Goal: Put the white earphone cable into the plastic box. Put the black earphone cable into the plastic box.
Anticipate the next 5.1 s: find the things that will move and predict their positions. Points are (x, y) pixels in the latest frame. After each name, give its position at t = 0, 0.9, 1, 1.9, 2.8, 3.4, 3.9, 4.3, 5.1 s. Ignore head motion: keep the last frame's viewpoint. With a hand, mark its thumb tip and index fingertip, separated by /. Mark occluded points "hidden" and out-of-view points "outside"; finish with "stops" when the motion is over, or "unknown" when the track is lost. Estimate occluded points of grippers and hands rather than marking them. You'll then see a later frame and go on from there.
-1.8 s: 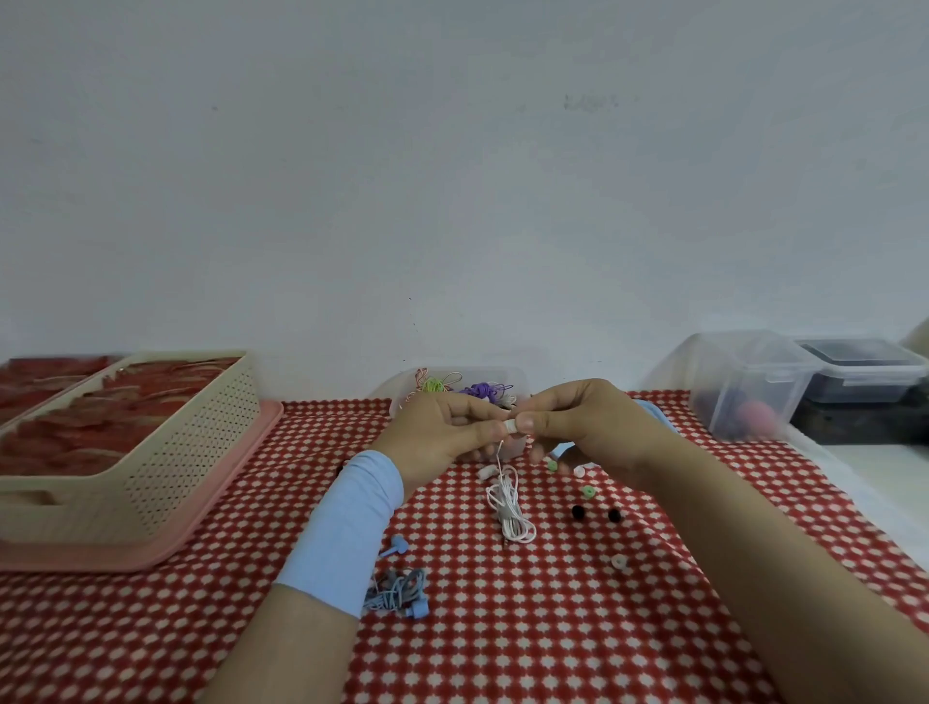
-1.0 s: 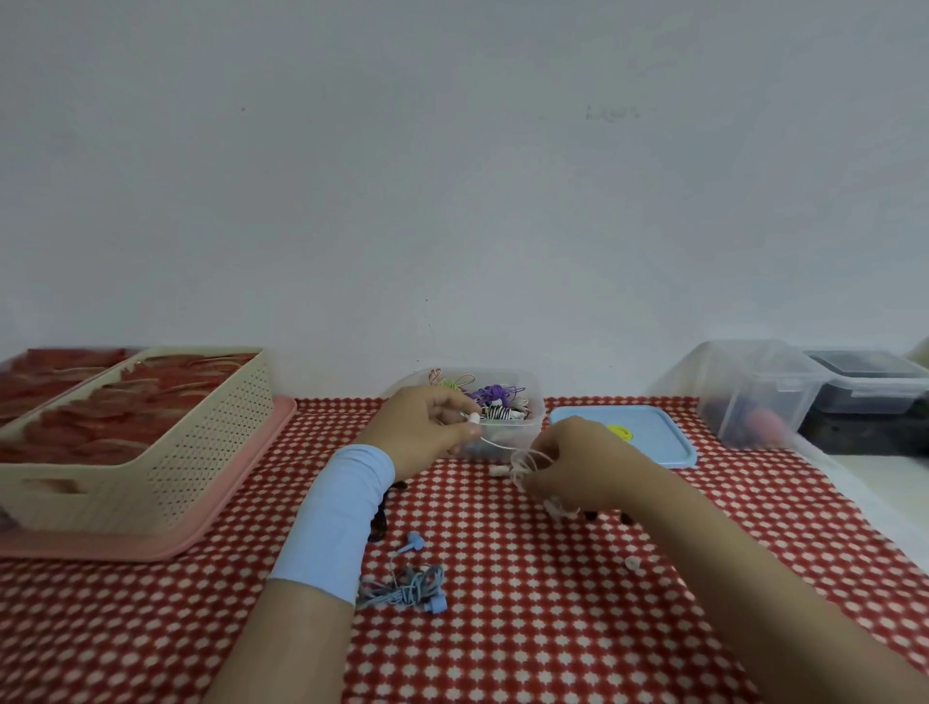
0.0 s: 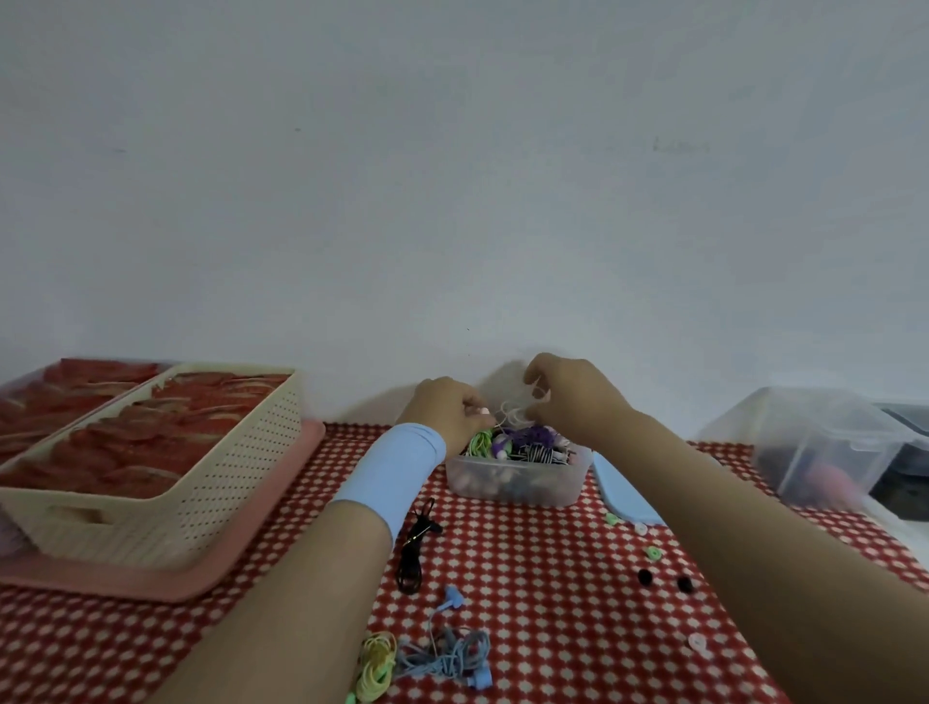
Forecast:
black earphone cable: (414, 552) (414, 552) (414, 552) (595, 591) (598, 586) (593, 562) stops
black ear tip: (644, 578) (644, 578) (644, 578) (644, 578) (609, 516) (587, 477) (585, 473) (588, 479) (592, 486)
left hand: (490, 412)/(485, 404) (431, 443)/(446, 450) (404, 478)/(412, 478) (525, 532)/(550, 507) (569, 497)/(577, 488) (566, 481)/(578, 465) (574, 476)/(583, 468) (571, 481)/(579, 471) (578, 486)/(583, 476)
right hand: (526, 407)/(526, 382) (490, 436)/(463, 447) (464, 483)/(426, 491) (605, 580)/(588, 556) (629, 503)/(610, 503) (593, 473)/(578, 467) (594, 473)/(580, 468) (595, 477)/(582, 475) (596, 487)/(580, 478)

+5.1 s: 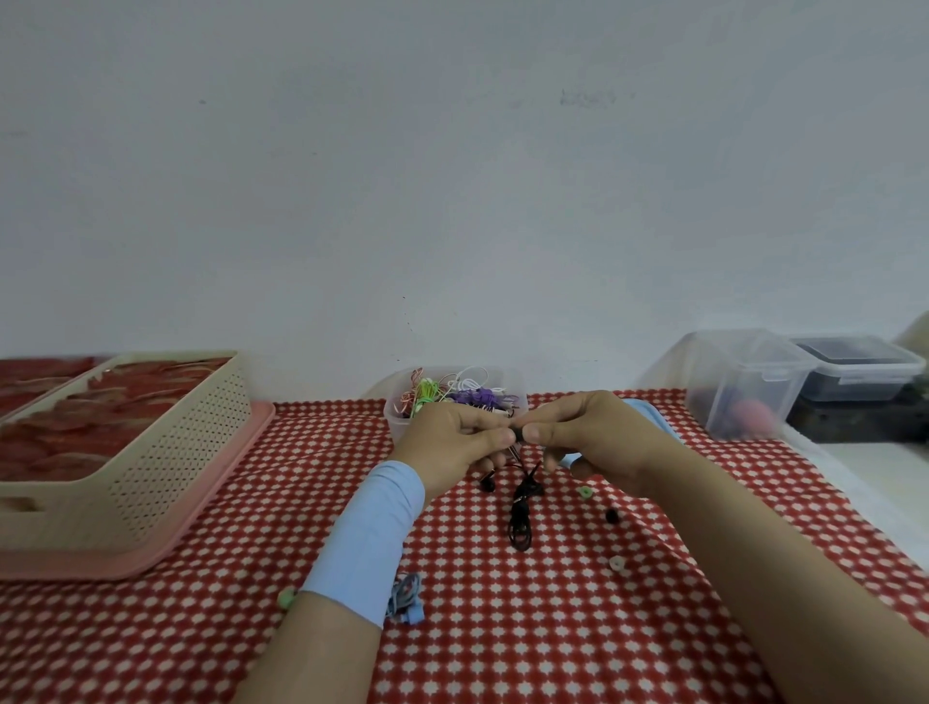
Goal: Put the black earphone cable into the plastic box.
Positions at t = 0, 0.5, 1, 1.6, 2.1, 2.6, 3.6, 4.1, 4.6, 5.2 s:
black ear tip: (520, 433) (516, 425) (520, 435) (521, 441) (519, 437) (501, 424) (503, 423) (513, 434) stops

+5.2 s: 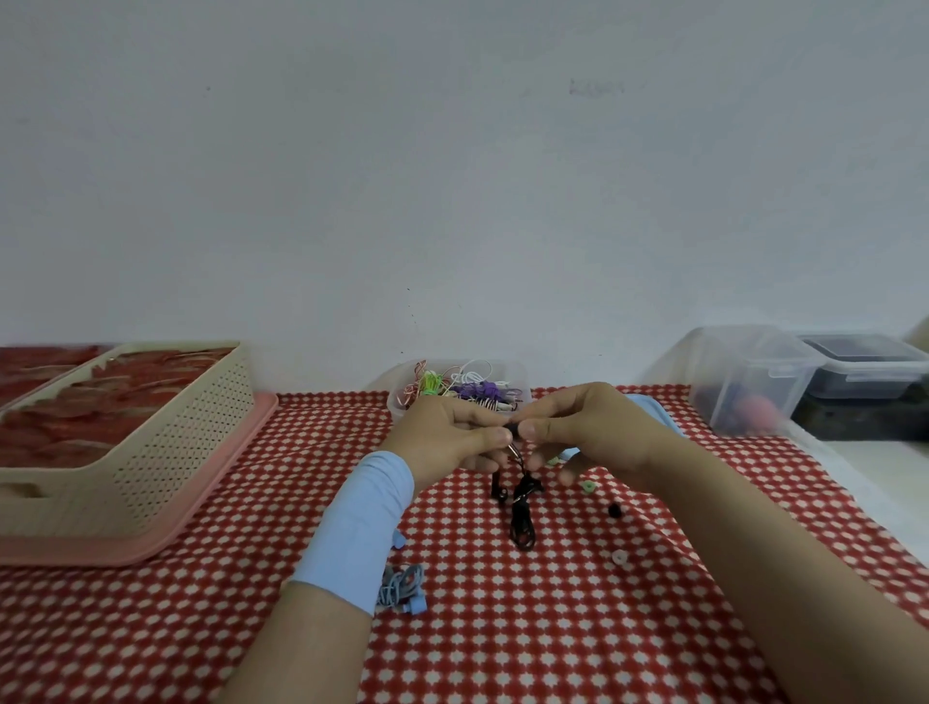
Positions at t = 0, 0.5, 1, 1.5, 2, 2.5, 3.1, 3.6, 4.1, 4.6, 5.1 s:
black ear tip: (614, 509) (614, 509) (594, 495) (575, 481) (529, 434) (515, 411) stops
left hand: (507, 440)/(513, 425) (511, 423)/(511, 417) (472, 491)/(470, 482) (504, 502)/(512, 483) (506, 450)/(512, 452) (508, 411)/(517, 415) (502, 418)/(516, 407) (498, 412)/(513, 394) (506, 416)/(522, 403) stops
right hand: (521, 429)/(509, 427) (518, 418)/(512, 410) (613, 513)/(612, 506) (582, 486)/(571, 486) (530, 441)/(526, 438) (520, 409)/(516, 414) (529, 414)/(515, 408) (527, 411)/(509, 408) (531, 421)/(511, 415) (530, 420)/(510, 418) (522, 419)/(516, 409)

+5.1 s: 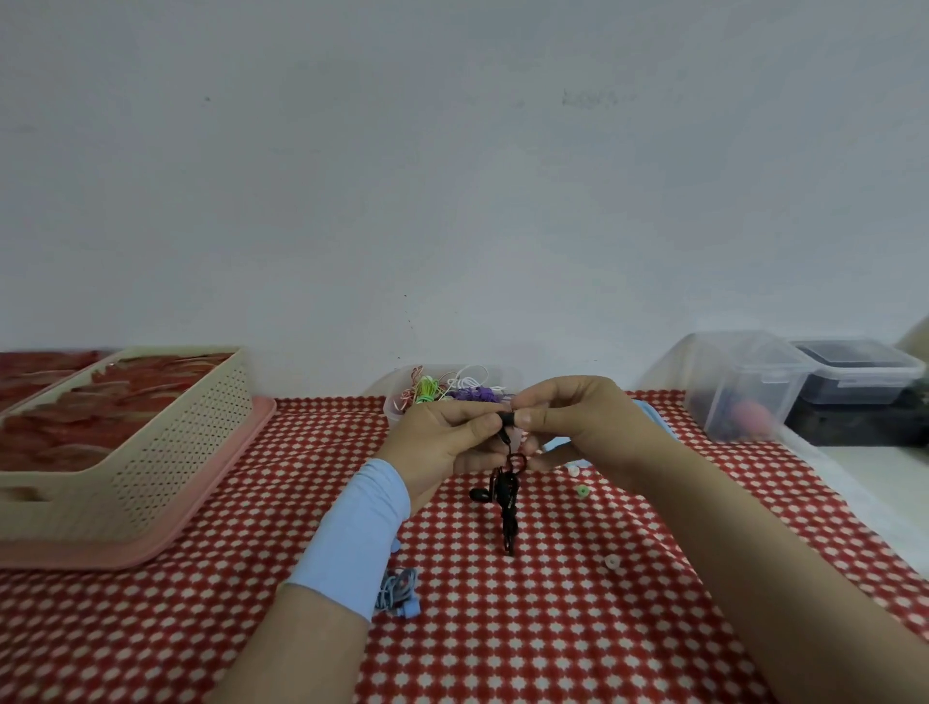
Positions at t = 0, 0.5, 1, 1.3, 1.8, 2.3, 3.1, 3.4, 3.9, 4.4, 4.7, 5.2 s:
black earphone cable: (505, 494) (509, 495) (516, 498) (513, 502) (500, 480) (508, 480) (507, 477) (510, 482) (516, 491) (529, 474) (521, 476) (521, 476)
black ear tip: (511, 418) (514, 418) (517, 418) (516, 423) (507, 395) (507, 401) (504, 396) (514, 406) (517, 409) (516, 392) stops
left hand: (497, 421)/(513, 411) (499, 419)/(516, 408) (502, 423)/(521, 411) (504, 423)/(519, 413) (493, 402)/(510, 393) (497, 406)/(507, 396) (490, 398)/(502, 387) (500, 406)/(515, 394) (508, 410)/(524, 399) (502, 405)/(509, 384) (504, 409)/(509, 387) (499, 402)/(510, 391)
right hand: (515, 424)/(510, 415) (524, 420)/(512, 418) (523, 419)/(507, 422) (519, 426)/(514, 428) (514, 393)/(505, 386) (513, 408)/(507, 395) (513, 395)/(499, 390) (519, 411)/(506, 406) (520, 415)/(511, 415) (524, 394)/(510, 399) stops

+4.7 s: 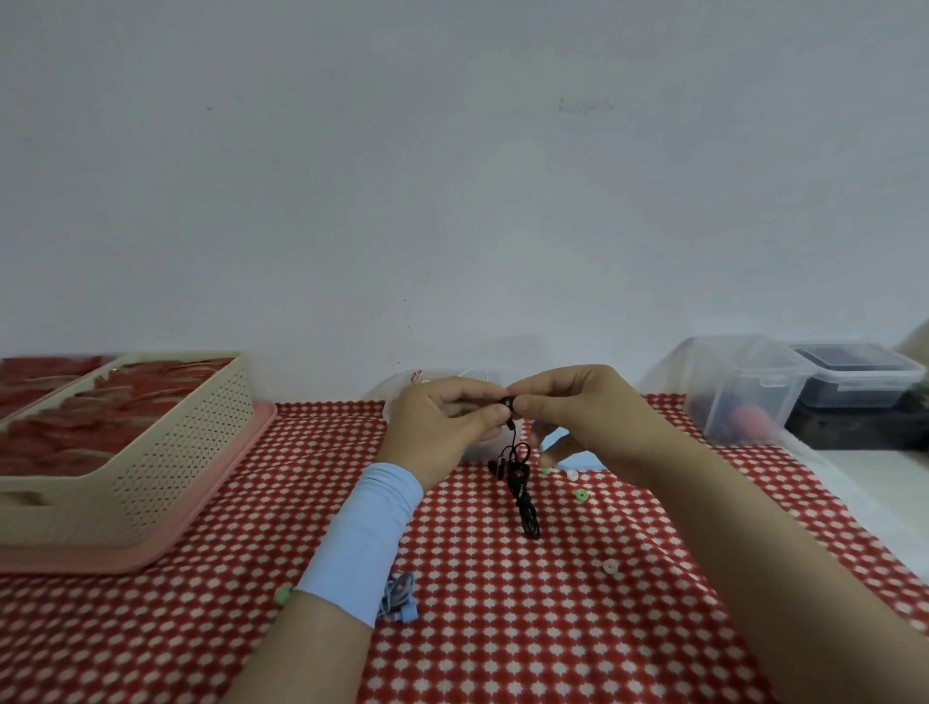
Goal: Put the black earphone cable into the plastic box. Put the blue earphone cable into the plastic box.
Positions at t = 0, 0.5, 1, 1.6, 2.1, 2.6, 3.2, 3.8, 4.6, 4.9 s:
black earphone cable: (518, 480) (519, 481) (515, 485) (492, 492) (488, 430) (470, 394) (464, 409) stops
blue earphone cable: (398, 595) (398, 595) (398, 595) (398, 595) (398, 595) (398, 595) (398, 595) (404, 544) (539, 456) (487, 518)
black ear tip: (511, 402) (517, 402) (512, 410) (496, 405) (445, 369) hidden hidden hidden hidden hidden
left hand: (502, 413)/(506, 392) (497, 407)/(507, 396) (496, 413)/(512, 404) (482, 407)/(497, 386) (435, 380)/(443, 367) (431, 405)/(439, 404) (394, 422)/(409, 422) (343, 587)/(362, 553) (510, 442)/(518, 438) (477, 513)/(475, 521)
right hand: (518, 405)/(507, 400) (524, 405)/(509, 403) (522, 400)/(507, 406) (512, 400)/(511, 413) (488, 421)/(489, 407) (470, 403)/(473, 391) (466, 376)/(445, 386) (390, 569)/(387, 554) (528, 423)/(538, 465) (569, 495)/(561, 500)

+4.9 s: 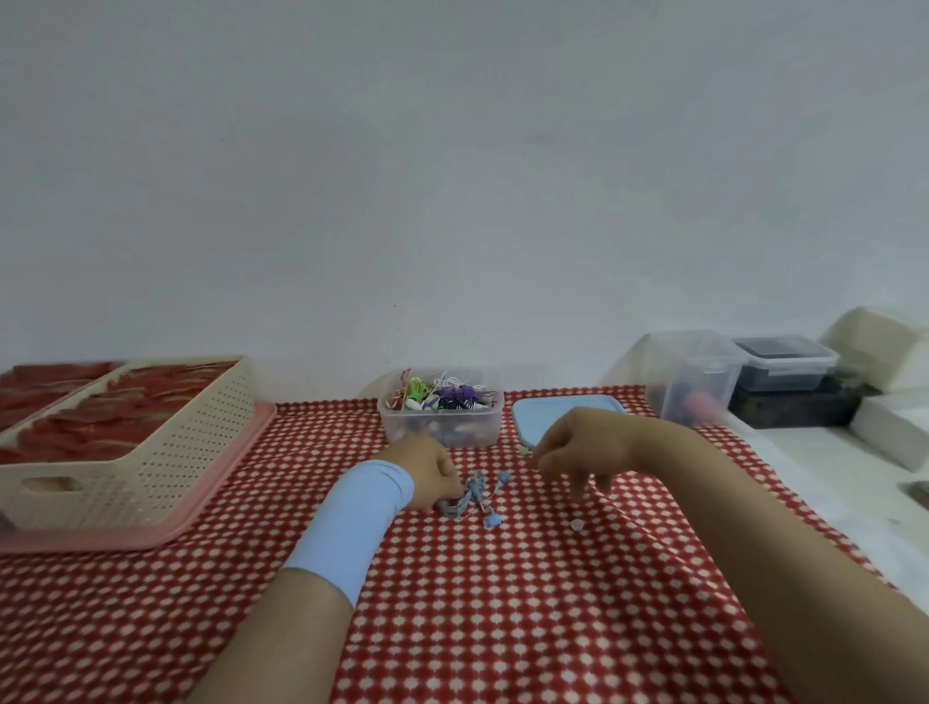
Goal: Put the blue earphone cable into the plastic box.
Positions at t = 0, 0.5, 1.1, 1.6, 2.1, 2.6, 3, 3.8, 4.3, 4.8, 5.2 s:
blue earphone cable: (472, 496) (488, 498) (502, 493) (500, 487) (500, 490) (501, 487) (500, 487) (491, 504) (496, 496) (494, 491) (499, 479)
white ear tip: (576, 524) (546, 478) (514, 429) (503, 430) (503, 440) (504, 433) (502, 434) (503, 450) (504, 444) (494, 435) (493, 430)
left hand: (462, 486)/(461, 494) (496, 466)/(504, 455) (499, 440)/(502, 430) (494, 437)/(501, 429) (495, 445)/(501, 440) (493, 440)/(497, 433) (490, 440)/(493, 433) (494, 453)/(500, 445) (494, 449)/(500, 441) (488, 437)/(491, 435) (486, 434)/(496, 442)
right hand: (542, 467)/(535, 473) (564, 506)/(565, 508) (518, 423)/(510, 425) (508, 427)/(495, 433) (505, 438)/(497, 441) (509, 431)/(499, 433) (507, 432)/(495, 431) (507, 451)/(497, 453) (508, 449)/(497, 452) (496, 435)/(493, 441) (495, 432)/(491, 429)

